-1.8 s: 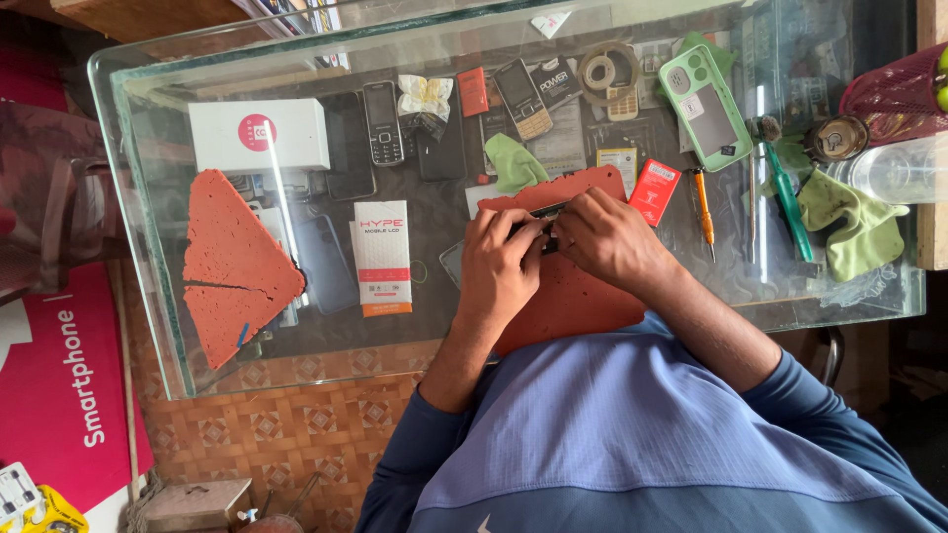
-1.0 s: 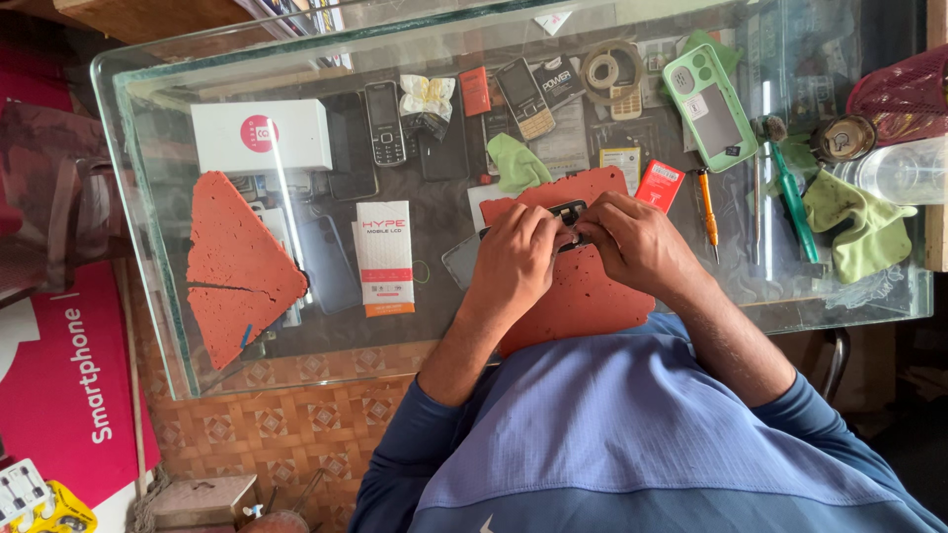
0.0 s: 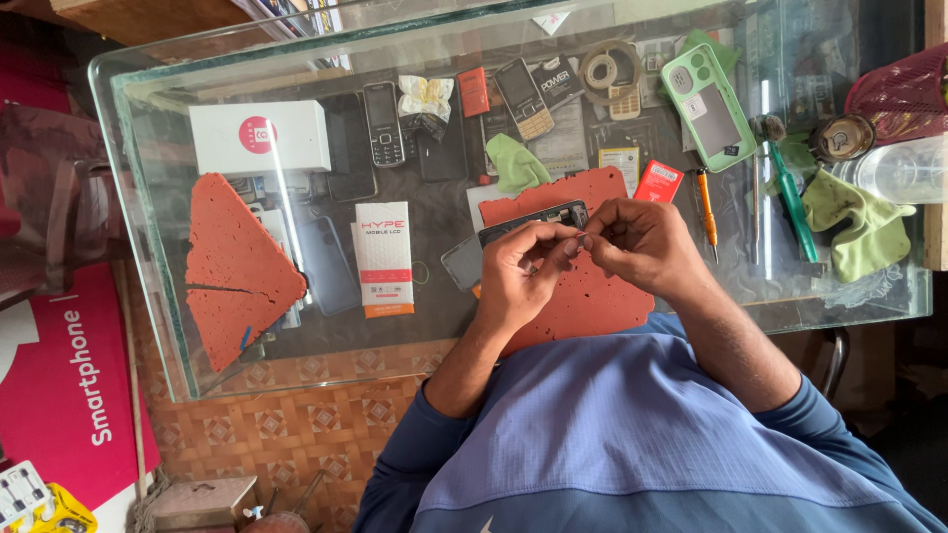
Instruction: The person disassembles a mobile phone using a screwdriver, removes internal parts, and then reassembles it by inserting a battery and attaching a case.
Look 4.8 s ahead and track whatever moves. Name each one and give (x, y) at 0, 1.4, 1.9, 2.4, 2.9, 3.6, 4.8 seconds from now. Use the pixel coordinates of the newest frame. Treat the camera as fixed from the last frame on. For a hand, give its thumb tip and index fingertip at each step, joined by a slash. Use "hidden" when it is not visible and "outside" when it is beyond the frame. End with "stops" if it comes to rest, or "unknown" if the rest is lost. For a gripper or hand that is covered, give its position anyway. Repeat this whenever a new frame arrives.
left hand: (574, 246)/(576, 236) (558, 249)/(569, 241) (565, 249)/(572, 234) (563, 244)/(569, 234) (565, 243)/(571, 244) (556, 235)/(567, 239) (553, 240)/(564, 252)

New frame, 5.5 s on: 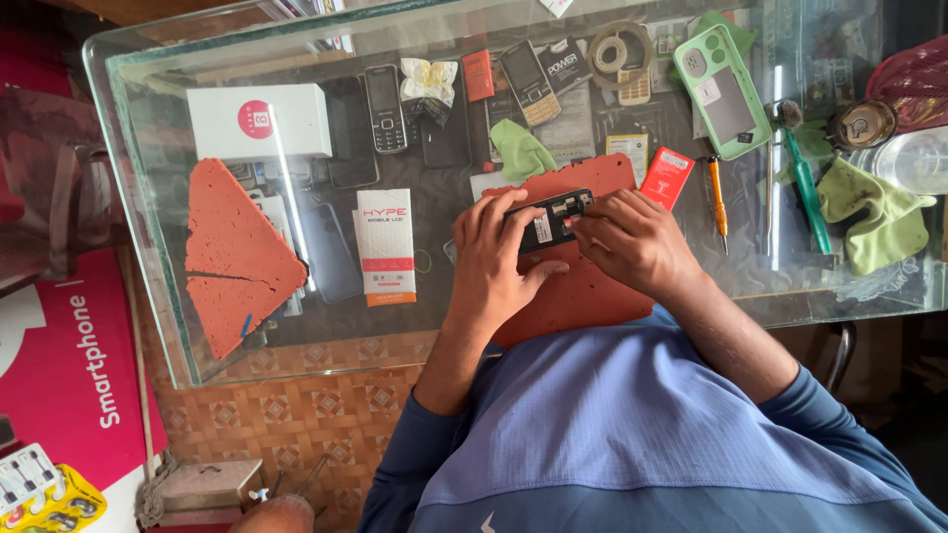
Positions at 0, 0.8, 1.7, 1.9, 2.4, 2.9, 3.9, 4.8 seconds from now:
left hand: (565, 266)/(537, 212) (550, 250)/(538, 222) stops
right hand: (581, 237)/(577, 221) (572, 233)/(563, 213) stops

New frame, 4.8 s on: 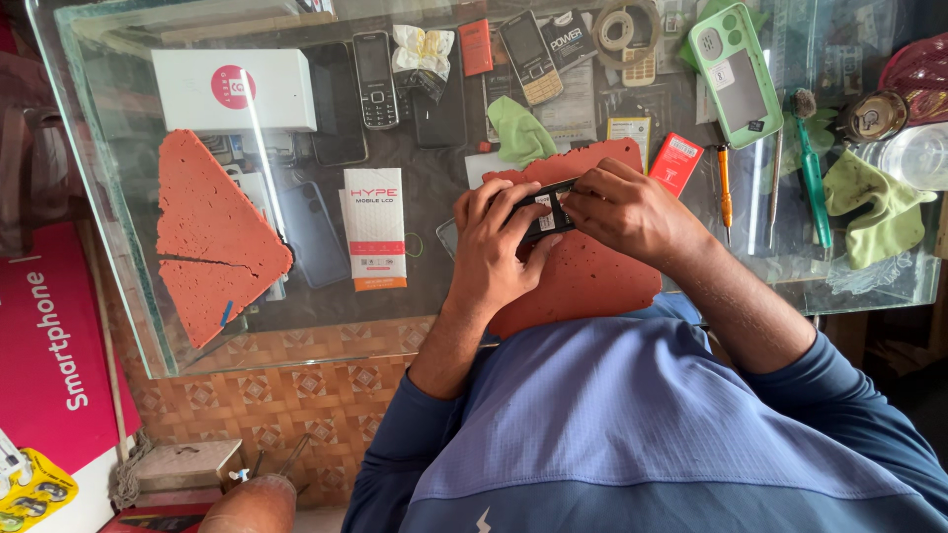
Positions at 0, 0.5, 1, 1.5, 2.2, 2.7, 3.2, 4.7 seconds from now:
mint green keypad phone: (542, 213) (543, 212) (543, 211) (544, 210) (545, 211) (545, 211) (558, 209) (563, 205)
left hand: (557, 237)/(545, 212) (559, 236)/(545, 211) (557, 235)/(544, 208) (559, 234)/(545, 207) (559, 233)/(547, 208) (560, 234)/(546, 209) (562, 209)/(563, 193) (566, 198)/(563, 197)
right hand: (575, 219)/(568, 202) (575, 221)/(566, 203) (575, 218)/(566, 200) (575, 219)/(568, 201) (574, 212)/(569, 193) (581, 204)/(576, 189) (742, 162)/(742, 157) (678, 171)/(687, 164)

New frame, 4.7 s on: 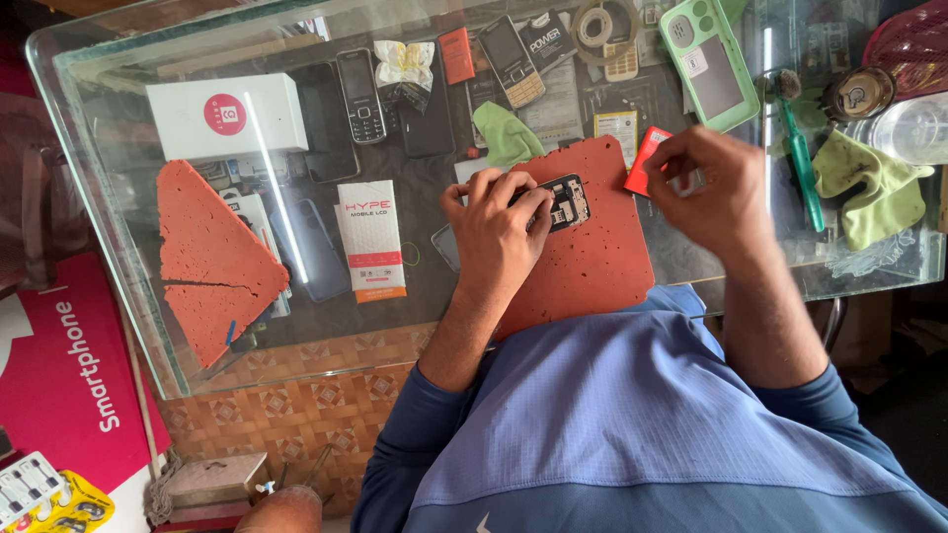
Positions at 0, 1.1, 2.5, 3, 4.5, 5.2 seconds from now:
mint green keypad phone: (542, 207) (528, 213) (527, 216) (525, 215) (504, 219) (539, 220)
red phone battery: (649, 160) (649, 160) (649, 160) (649, 160) (579, 224) (544, 246)
left hand: (546, 201)/(542, 199) (550, 239)/(522, 187) (549, 239)/(522, 192) (549, 240)/(520, 193) (458, 203)/(508, 161) (493, 195)/(550, 178)
right hand: (655, 166)/(663, 158) (563, 212)/(566, 200) (563, 207)/(566, 195) (554, 192)/(579, 181) (601, 221)/(604, 186) (557, 238)/(549, 214)

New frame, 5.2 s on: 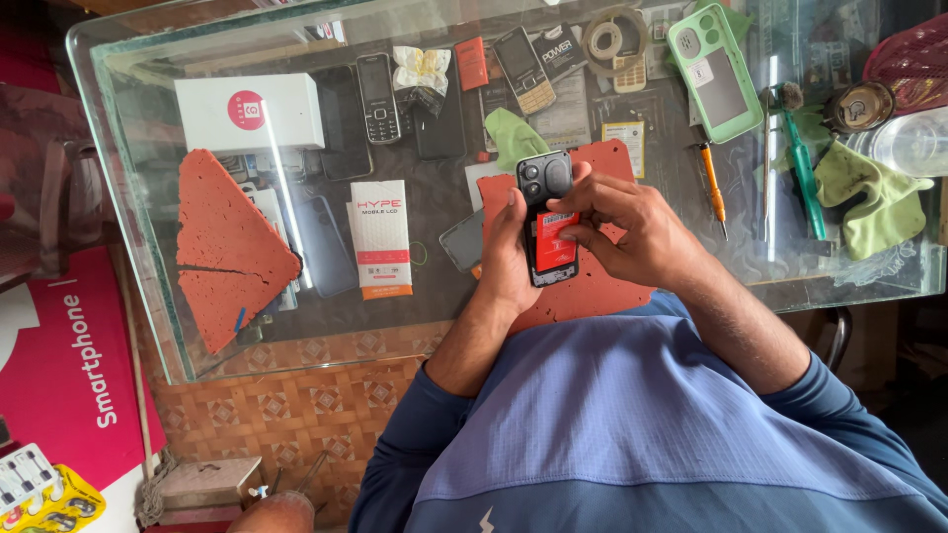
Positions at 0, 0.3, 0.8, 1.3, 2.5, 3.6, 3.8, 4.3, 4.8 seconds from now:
mint green keypad phone: (550, 218) (549, 220) (547, 212) (568, 182) (564, 191) stops
left hand: (506, 191)/(562, 178) (508, 195)/(560, 187) (510, 191)/(564, 162) (552, 199)/(536, 153) (541, 196)/(540, 165) (540, 197)/(539, 165) (540, 197)/(539, 167) (541, 198)/(540, 168) (549, 205)/(542, 167)
right hand: (568, 234)/(561, 210) (561, 240)/(547, 207) (548, 277)/(549, 199) (589, 218)/(558, 181) (577, 221)/(554, 191) (579, 221)/(553, 194) stops

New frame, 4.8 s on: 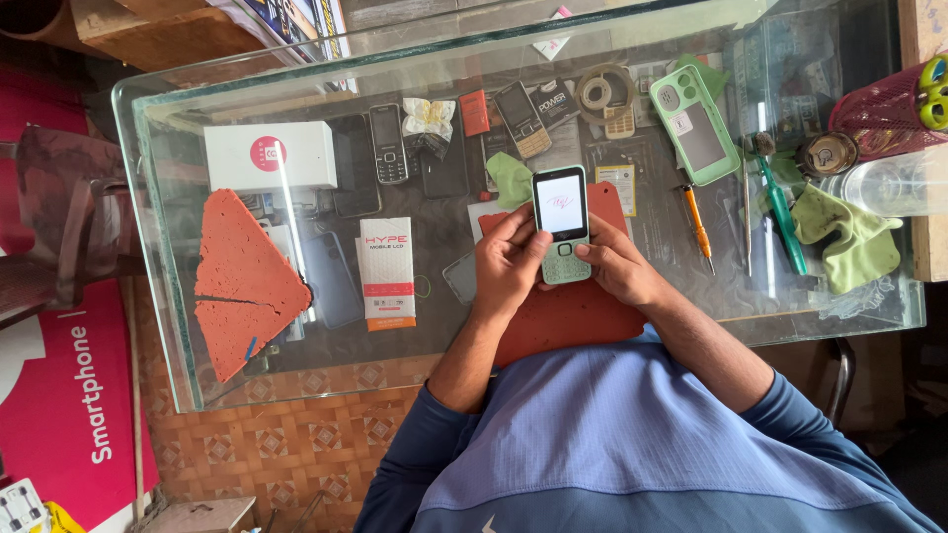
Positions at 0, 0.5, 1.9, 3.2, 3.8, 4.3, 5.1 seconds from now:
mint green keypad phone: (561, 225) (558, 227) (555, 224) (575, 278) (580, 262) (562, 248) (539, 251)
mint green phone back cover: (695, 124) (695, 124) (685, 116) (579, 265) (583, 257) (567, 244) hidden
orange screwdriver: (696, 222) (696, 222) (696, 222) (696, 222) (696, 222) (693, 198) hidden
left hand: (545, 235)/(538, 201) (545, 237)/(535, 200) (542, 236)/(536, 200) (584, 295)/(591, 288) (581, 278)/(593, 277) (567, 264)/(564, 283) (571, 265)/(543, 228)
right hand: (579, 248)/(551, 222) (578, 235)/(553, 222) (683, 165)/(695, 170) (575, 265)/(577, 254) (620, 241)/(613, 240) (669, 228)/(690, 198) (895, 106)/(919, 87)

